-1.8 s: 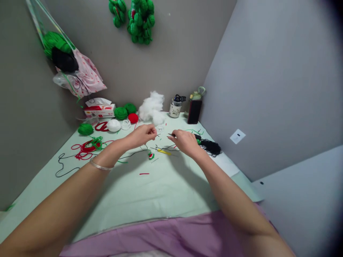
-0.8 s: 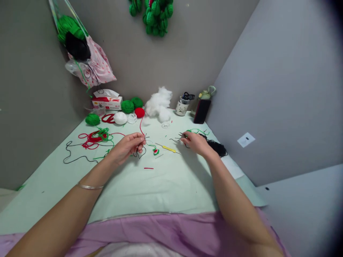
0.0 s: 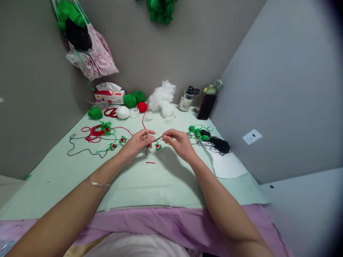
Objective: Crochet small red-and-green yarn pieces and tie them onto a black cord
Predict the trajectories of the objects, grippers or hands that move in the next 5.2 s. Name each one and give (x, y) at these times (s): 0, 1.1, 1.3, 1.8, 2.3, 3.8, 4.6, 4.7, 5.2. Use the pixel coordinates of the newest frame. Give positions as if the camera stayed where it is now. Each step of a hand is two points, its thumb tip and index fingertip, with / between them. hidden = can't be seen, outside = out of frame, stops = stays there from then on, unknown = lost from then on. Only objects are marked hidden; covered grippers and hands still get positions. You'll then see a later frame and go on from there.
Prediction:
thin metal yarn needle: (160, 152) (160, 152) hidden hidden hidden (159, 141) hidden hidden hidden
left hand: (157, 137)/(156, 135) (138, 131)/(139, 127) (145, 134)/(147, 128) (157, 137)/(163, 142) (150, 135)/(155, 133) (158, 143)/(158, 149) (153, 145)/(160, 146) stops
right hand: (163, 137)/(163, 139) (179, 134)/(181, 137) (168, 136)/(168, 138) (158, 146)/(158, 150) (162, 153)/(161, 155) (162, 142)/(163, 141) (159, 143)/(155, 141) stops

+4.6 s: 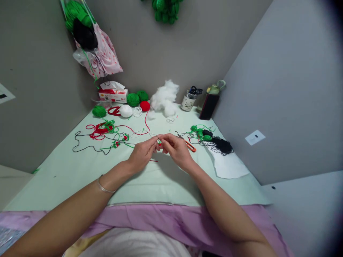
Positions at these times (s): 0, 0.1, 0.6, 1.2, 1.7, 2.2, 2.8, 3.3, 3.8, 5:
long black yarn strand: (100, 151) (100, 151) (99, 151) (100, 151) (99, 151) (99, 152) (99, 151) (99, 151) (98, 151) (148, 118)
thin metal yarn needle: hidden hidden hidden hidden hidden hidden hidden (161, 137) (158, 139) (212, 125)
left hand: (156, 143)/(162, 145) (156, 143)/(163, 144) (157, 144)/(163, 146) (156, 145)/(161, 148) (157, 144)/(163, 144) (157, 144)/(164, 140) (156, 145)/(165, 139) (159, 140)/(160, 138) (158, 139)/(157, 141) (82, 118)/(79, 118)
right hand: (162, 141)/(157, 140) (162, 142)/(156, 141) (162, 141)/(156, 141) (162, 142)/(156, 140) (162, 143)/(156, 141) (162, 142)/(156, 142) (162, 141)/(159, 144) (164, 139)/(162, 141) (160, 142)/(158, 144) (211, 119)/(214, 123)

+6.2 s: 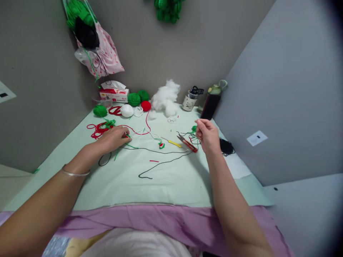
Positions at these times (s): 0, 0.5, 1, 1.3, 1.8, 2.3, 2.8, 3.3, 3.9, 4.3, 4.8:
long black yarn strand: (161, 153) (162, 152) (165, 160) (163, 161) (161, 162) (161, 162) (162, 162) (162, 162) (164, 162) (162, 162) (172, 142)
small red, white and green crochet piece: (126, 135) (134, 122) (162, 137) (160, 140) (154, 138) (155, 140) (157, 139) (159, 140) (159, 144) (158, 143) (158, 146)
thin metal yarn needle: (197, 122) (178, 129) (171, 133) (166, 136) (159, 141) (160, 141) hidden hidden hidden hidden hidden
left hand: (130, 139)/(129, 137) (138, 125)/(136, 122) (161, 136)/(162, 133) (161, 138)/(160, 137) (156, 135)/(154, 135) (159, 138)/(156, 137) (157, 137)/(158, 136) (159, 140)/(159, 139) (164, 146)/(161, 143) (163, 146)/(160, 144) (160, 146)/(157, 144)
right hand: (197, 121)/(197, 122) (179, 128)/(179, 127) (166, 137)/(171, 139) (164, 139)/(165, 141) (161, 143)/(158, 145) (160, 143)/(159, 147) (162, 141)/(161, 143) (162, 142)/(162, 142) (164, 140)/(164, 142) (161, 141)/(161, 144) (217, 119)/(222, 125)

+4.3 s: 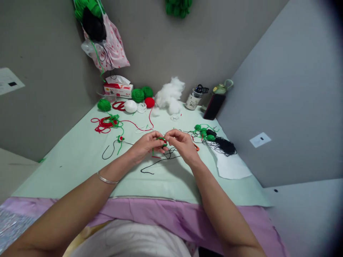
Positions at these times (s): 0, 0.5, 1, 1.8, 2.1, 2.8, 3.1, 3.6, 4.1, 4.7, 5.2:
long black yarn strand: (165, 158) (175, 139) (153, 154) (179, 144) (167, 157) (174, 150) (177, 149) (179, 148) stops
thin metal yarn needle: hidden hidden hidden hidden hidden (190, 125) (194, 123) (200, 122) (202, 122) (203, 121) (185, 128)
right hand: (165, 138)/(165, 140) (222, 119)/(227, 125) (166, 143)/(164, 142) (207, 124)/(207, 128) (167, 143)/(166, 140) (191, 125)/(191, 125) (196, 123)/(195, 123) (201, 122)/(200, 122) (203, 122)/(204, 122) (205, 122)/(205, 123) (198, 122)/(194, 122)

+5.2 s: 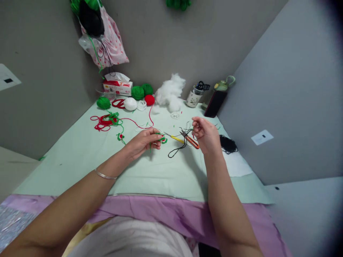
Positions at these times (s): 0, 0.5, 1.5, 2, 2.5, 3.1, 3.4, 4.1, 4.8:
long black yarn strand: (181, 146) (173, 152) (170, 155) (173, 154) (173, 154) (174, 152) (173, 152) (175, 134) (178, 129)
thin metal yarn needle: (186, 125) (166, 133) (162, 138) (164, 134) (166, 134) (168, 134) (170, 133) hidden hidden
right hand: (198, 119)/(195, 119) (171, 134)/(168, 136) (167, 142)/(165, 144) (164, 138)/(165, 141) (164, 138)/(165, 134) (170, 133)/(171, 136) (175, 128)/(174, 129) (224, 116)/(228, 125) (198, 123)/(199, 124)

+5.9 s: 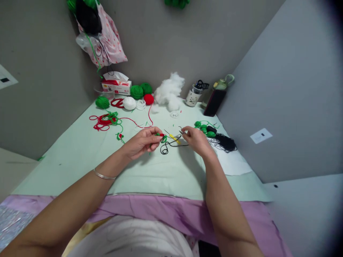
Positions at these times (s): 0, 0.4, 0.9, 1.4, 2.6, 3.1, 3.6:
thin metal yarn needle: (182, 131) (166, 135) hidden hidden (168, 134) (168, 135) hidden
left hand: (164, 138)/(161, 137) (165, 139)/(162, 139) (166, 140)/(162, 139) (168, 144)/(168, 133) (162, 132)/(160, 133) (163, 133)/(159, 133) (164, 134)/(163, 136)
right hand: (182, 135)/(179, 134) (167, 139)/(167, 139) (170, 140)/(169, 141) (169, 135)/(171, 141) (170, 135)/(168, 137) stops

